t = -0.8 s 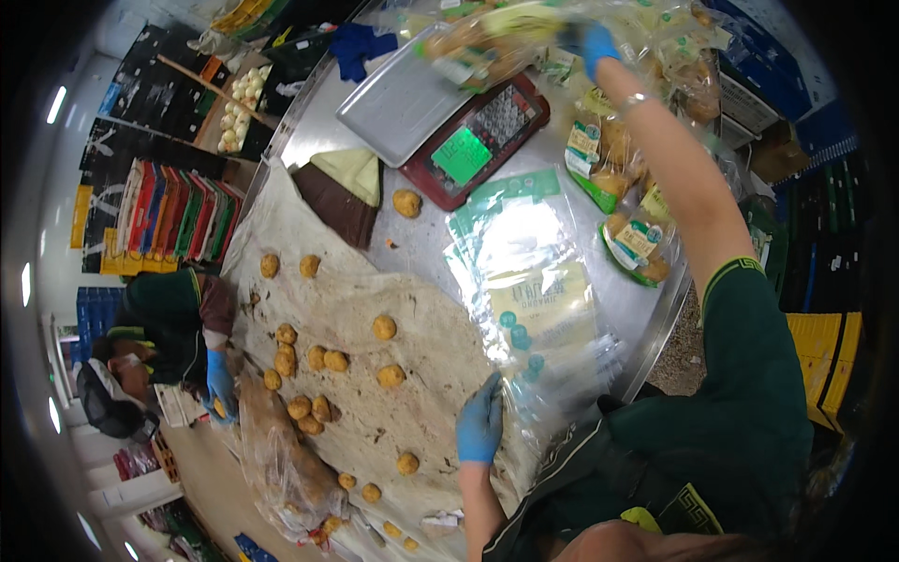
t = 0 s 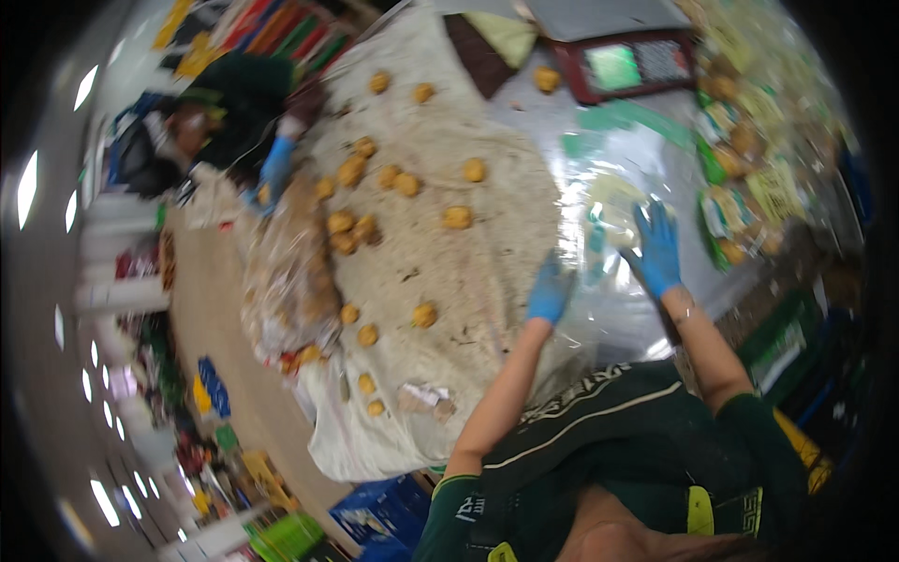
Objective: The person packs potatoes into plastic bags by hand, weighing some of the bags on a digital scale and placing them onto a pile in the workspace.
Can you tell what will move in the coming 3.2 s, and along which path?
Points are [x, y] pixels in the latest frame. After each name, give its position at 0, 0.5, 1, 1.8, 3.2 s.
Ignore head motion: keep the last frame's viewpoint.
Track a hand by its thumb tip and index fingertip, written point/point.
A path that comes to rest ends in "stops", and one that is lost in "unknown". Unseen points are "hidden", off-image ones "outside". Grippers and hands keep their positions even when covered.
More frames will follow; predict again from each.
stack of empty plastic bags with green tops: [625, 218] [601, 242] [608, 218] [604, 215] hidden
left hand: [568, 274]/[547, 253] [542, 245]/[562, 244] [568, 268]/[530, 253] [531, 380]/[514, 372] [814, 200]/[813, 188]
right hand: [624, 253]/[637, 209] [649, 236]/[666, 214] [635, 228]/[657, 198] [680, 251]/[679, 225] [804, 281]/[800, 276]

